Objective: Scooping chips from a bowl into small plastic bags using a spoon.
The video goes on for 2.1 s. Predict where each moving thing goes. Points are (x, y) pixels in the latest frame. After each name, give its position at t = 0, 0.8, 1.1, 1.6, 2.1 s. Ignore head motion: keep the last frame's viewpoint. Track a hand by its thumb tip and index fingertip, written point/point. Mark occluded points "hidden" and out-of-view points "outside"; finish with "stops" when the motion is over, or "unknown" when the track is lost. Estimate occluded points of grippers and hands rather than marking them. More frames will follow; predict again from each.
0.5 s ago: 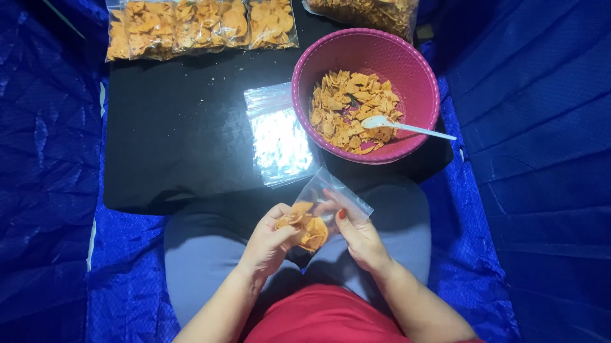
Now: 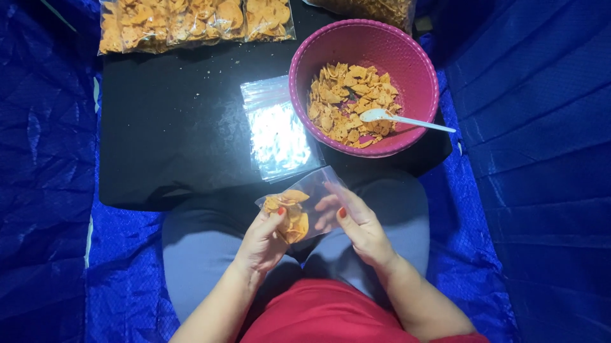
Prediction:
small clear zip bag partly filled with chips: (304, 208) (318, 225) (321, 233) (304, 204) (259, 136)
left hand: (283, 210)/(289, 196) (276, 199)/(300, 195) (279, 200)/(303, 199) (256, 176)/(284, 170) (205, 112)/(206, 102)
right hand: (341, 209)/(328, 180) (356, 211)/(353, 190) (357, 213)/(347, 206) (338, 201)/(333, 171) (292, 137)/(287, 102)

